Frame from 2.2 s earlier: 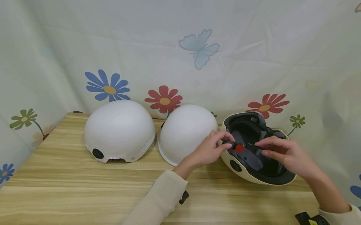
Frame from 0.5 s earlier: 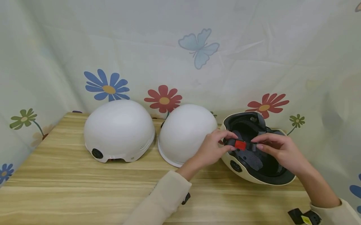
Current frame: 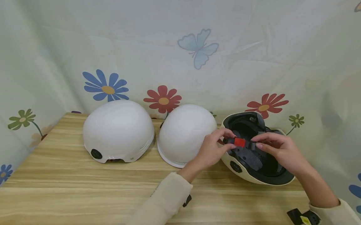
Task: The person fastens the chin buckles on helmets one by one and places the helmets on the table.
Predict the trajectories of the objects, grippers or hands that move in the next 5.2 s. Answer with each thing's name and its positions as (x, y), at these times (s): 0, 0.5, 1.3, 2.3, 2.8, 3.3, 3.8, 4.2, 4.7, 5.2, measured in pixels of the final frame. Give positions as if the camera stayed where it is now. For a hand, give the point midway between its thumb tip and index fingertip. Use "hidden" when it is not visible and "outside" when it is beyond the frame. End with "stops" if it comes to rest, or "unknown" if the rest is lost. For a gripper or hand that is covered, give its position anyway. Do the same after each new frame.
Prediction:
right hand: (249, 142) (248, 140) (249, 141) (250, 140) (250, 139) (248, 141) (246, 144) (246, 144) (245, 143) (241, 144)

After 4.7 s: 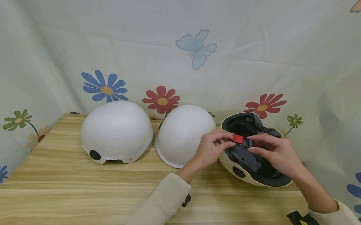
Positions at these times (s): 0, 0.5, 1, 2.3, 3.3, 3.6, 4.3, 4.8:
cream helmet: (254, 150) (254, 150) (255, 150) (256, 149) (252, 142) (254, 143) stops
left hand: (230, 140) (230, 140) (224, 147) (221, 157) (227, 153) (231, 157) stops
right hand: (243, 143) (239, 144) (251, 146) (251, 175) (264, 137) (271, 133) (269, 138) (272, 137)

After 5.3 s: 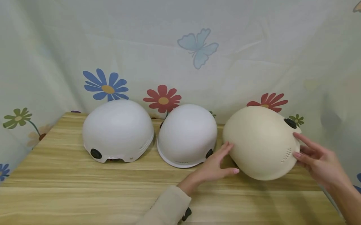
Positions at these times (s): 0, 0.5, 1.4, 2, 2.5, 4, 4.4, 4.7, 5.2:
cream helmet: (261, 143) (258, 145) (249, 148) (249, 146) stops
right hand: (286, 140) (284, 152) (266, 163) (266, 158) (266, 156) (264, 157) (260, 158) (252, 158) (246, 159)

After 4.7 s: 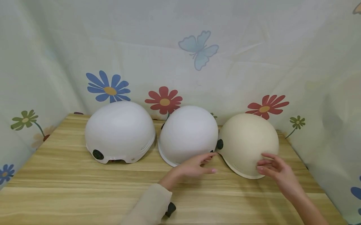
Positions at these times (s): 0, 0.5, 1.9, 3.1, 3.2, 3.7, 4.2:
left hand: (212, 160) (197, 160) (163, 145) (165, 142) (166, 143) (166, 143) (166, 138)
right hand: (253, 159) (247, 160) (221, 162) (209, 151) (210, 151) (209, 151) (214, 138)

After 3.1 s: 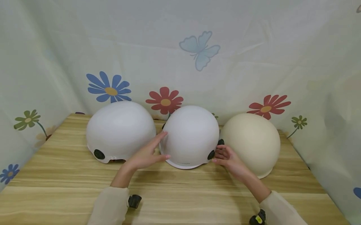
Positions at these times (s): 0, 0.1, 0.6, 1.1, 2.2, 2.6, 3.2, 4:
white helmet: (190, 137) (190, 137) (189, 137) (194, 132) (193, 130) (190, 135) stops
left hand: (166, 143) (167, 144) (167, 144) (167, 139) (176, 135) (185, 137) (174, 134) (163, 135)
right hand: (211, 152) (211, 152) (211, 152) (215, 139) (205, 126) (195, 125) (195, 136) (209, 146)

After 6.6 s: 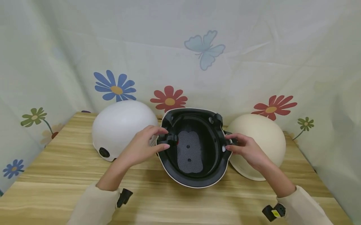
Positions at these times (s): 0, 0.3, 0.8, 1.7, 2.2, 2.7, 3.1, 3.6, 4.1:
left hand: (165, 139) (172, 141) (173, 143) (173, 143) (173, 142) (166, 138) (160, 131) (159, 137) (161, 140)

